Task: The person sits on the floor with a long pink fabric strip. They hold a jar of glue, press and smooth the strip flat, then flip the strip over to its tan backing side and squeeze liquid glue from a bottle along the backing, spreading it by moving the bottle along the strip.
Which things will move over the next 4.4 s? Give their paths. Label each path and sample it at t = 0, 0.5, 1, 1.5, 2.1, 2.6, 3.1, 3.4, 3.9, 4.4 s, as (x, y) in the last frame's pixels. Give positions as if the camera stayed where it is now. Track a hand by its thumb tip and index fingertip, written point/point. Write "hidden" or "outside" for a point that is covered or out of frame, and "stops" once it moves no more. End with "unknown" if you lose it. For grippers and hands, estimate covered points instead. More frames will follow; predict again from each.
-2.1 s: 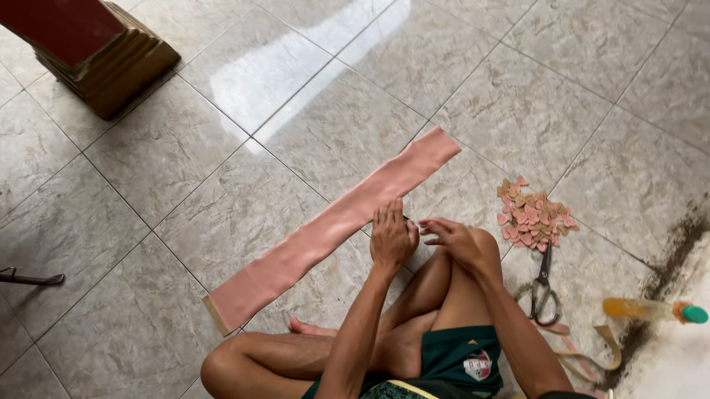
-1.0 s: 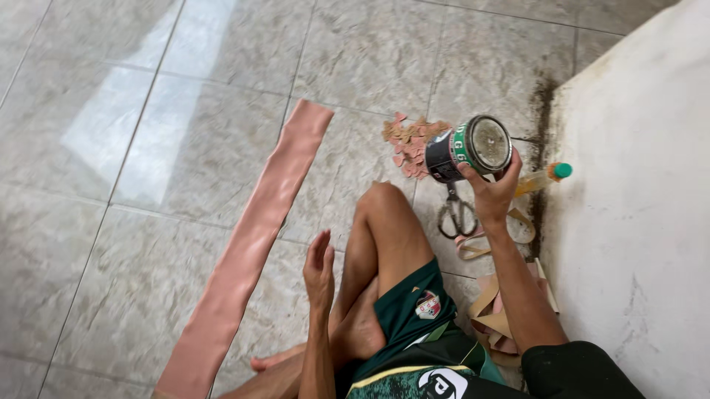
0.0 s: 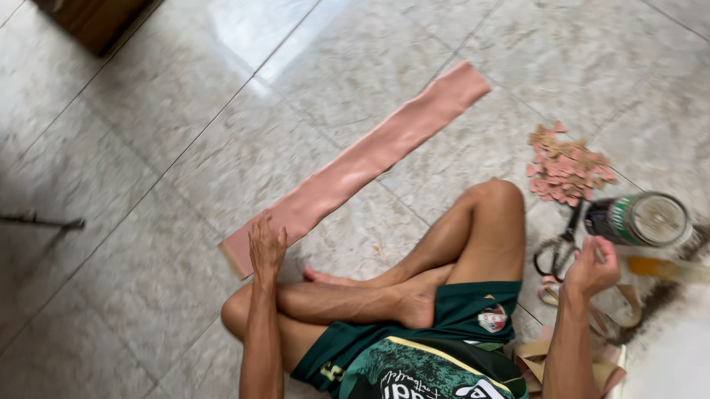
long pink fabric strip with tan backing: (355, 168) (356, 167) (351, 168) (345, 178) (337, 181) (343, 179) (369, 137) (376, 131) (363, 126) (359, 124)
left hand: (282, 227)/(268, 214) (268, 230)/(243, 215) (251, 239)/(244, 237) (235, 239)/(225, 232) (231, 233)/(220, 229) (232, 231)/(222, 231) (221, 135)/(215, 130) (349, 151)/(341, 138) (395, 173)/(402, 168) (403, 173)/(409, 164)
right hand: (590, 235)/(604, 237) (450, 192)/(453, 185) (365, 211)/(369, 189) (349, 184)/(350, 163) (427, 101)/(450, 90) (448, 94)/(457, 91) (514, 110)/(518, 107) (510, 129)/(513, 124) (407, 189)/(430, 151) (405, 189)/(433, 147)

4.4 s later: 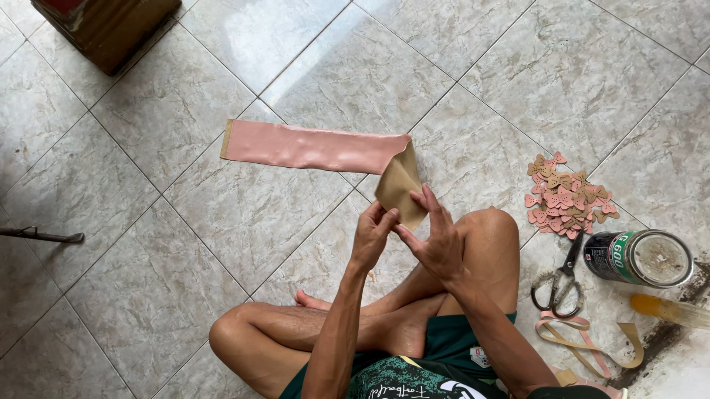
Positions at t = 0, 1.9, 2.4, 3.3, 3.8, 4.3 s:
long pink fabric strip with tan backing: (357, 152) (306, 187) (365, 66) (337, 196) (340, 206) (337, 206)
left hand: (398, 208)/(404, 199) (223, 257)/(170, 236) (318, 244)/(342, 229) (196, 256)/(187, 251) (202, 271)/(203, 270) (199, 270)/(197, 277)
right hand: (399, 228)/(427, 187) (299, 167)/(290, 89) unknown

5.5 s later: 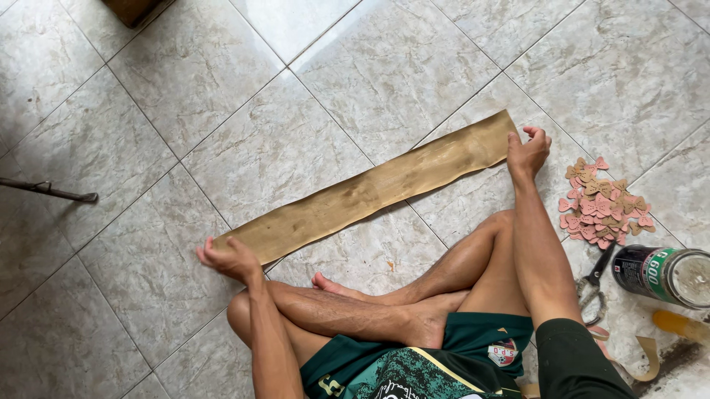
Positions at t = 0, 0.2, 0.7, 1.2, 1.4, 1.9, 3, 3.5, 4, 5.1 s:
clear bottle of amber glue: (688, 328) (688, 328) (688, 328) outside outside (624, 290) (573, 233) (563, 236) (581, 204) (462, 161)
small green bottle cap: hidden hidden outside outside (663, 305) (543, 276) (434, 243) stops
left hand: (228, 241)/(211, 240) (279, 226)/(271, 218) (354, 240)/(358, 233) (461, 255)/(470, 251) (530, 278)/(542, 265) (546, 292)/(547, 268) (415, 238)/(412, 222) (411, 209)/(394, 186) (407, 240)/(401, 225) (406, 229)/(405, 211)
right hand: (510, 128)/(527, 123) (514, 135)/(519, 134) (633, 311)/(606, 297) outside outside (646, 308)/(660, 281) (554, 246)/(586, 215) (553, 243)/(573, 218) (557, 218)/(592, 185) (446, 165)/(460, 151)

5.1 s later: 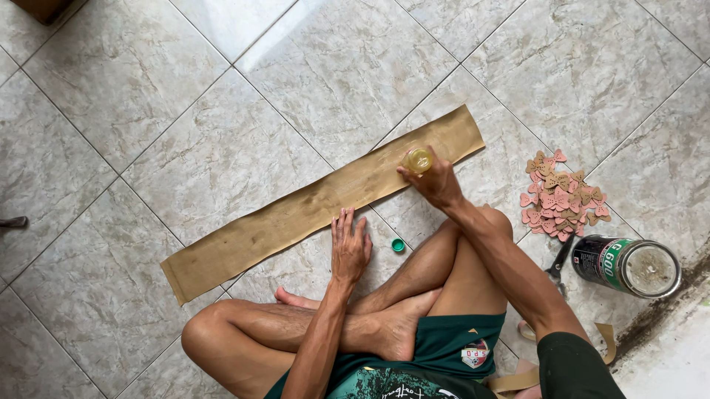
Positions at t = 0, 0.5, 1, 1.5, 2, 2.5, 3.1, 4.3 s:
clear bottle of amber glue: (418, 162) (453, 145) (497, 115) (521, 115) (481, 133) (438, 146) (477, 134) (438, 136)
left hand: (366, 236)/(363, 218) (366, 235)/(364, 222) (369, 237)/(368, 223) (381, 241)/(383, 229) (377, 235)/(374, 218) (375, 233)/(371, 218) stops
right hand: (400, 169)/(414, 154) (431, 143)/(441, 132) (475, 117)/(489, 110) (501, 108)/(520, 97) (461, 132)/(479, 123) (418, 149)/(428, 138) (459, 134)/(473, 125) (426, 130)/(439, 122)

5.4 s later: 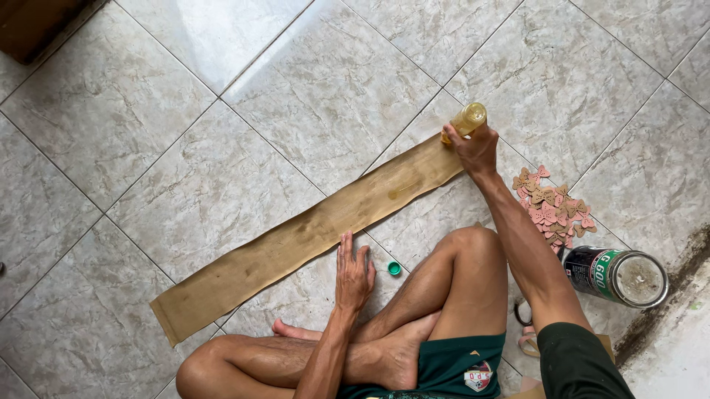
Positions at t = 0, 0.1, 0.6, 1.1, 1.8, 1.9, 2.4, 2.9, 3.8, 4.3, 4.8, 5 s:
clear bottle of amber glue: (465, 122) (468, 121) (480, 124) (472, 122) (444, 148) (476, 136) (485, 149) (400, 197) (342, 198) (368, 208) (345, 209) (361, 190)
left hand: (369, 262)/(365, 248) (369, 263)/(365, 248) (369, 263)/(365, 248) (369, 262)/(365, 248) (368, 264)/(364, 250) (369, 264)/(365, 250) (366, 266)/(362, 251) (354, 276)/(348, 261) (325, 282)/(318, 269) (323, 283)/(316, 271) stops
right hand: (445, 127)/(460, 119) (451, 127)/(465, 119) (461, 128)/(479, 120) (453, 124)/(466, 118) (427, 146)/(440, 138) (453, 136)/(465, 131) (460, 151)/(475, 145) (383, 196)/(397, 183) (332, 198)/(344, 187) (355, 208)/(363, 200) (333, 208)/(343, 200) (340, 197)/(353, 187)

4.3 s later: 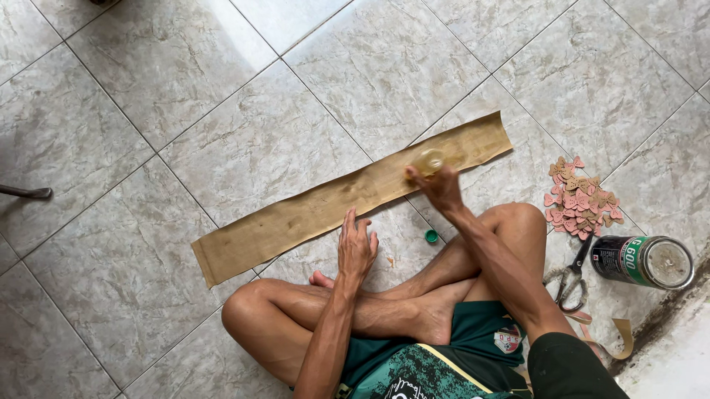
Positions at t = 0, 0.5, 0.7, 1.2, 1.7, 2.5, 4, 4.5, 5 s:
clear bottle of amber glue: (426, 165) (404, 164) (425, 146) (427, 162) (411, 175) (446, 169) (491, 136) (478, 122) (510, 108)
right hand: (415, 163)/(421, 158) (395, 160)/(403, 156) (404, 149)/(416, 142) (409, 164)/(418, 160) (397, 177)/(407, 169) (432, 163)/(446, 154) (470, 136)/(482, 133) (453, 123)/(469, 115) (494, 104)/(508, 96)

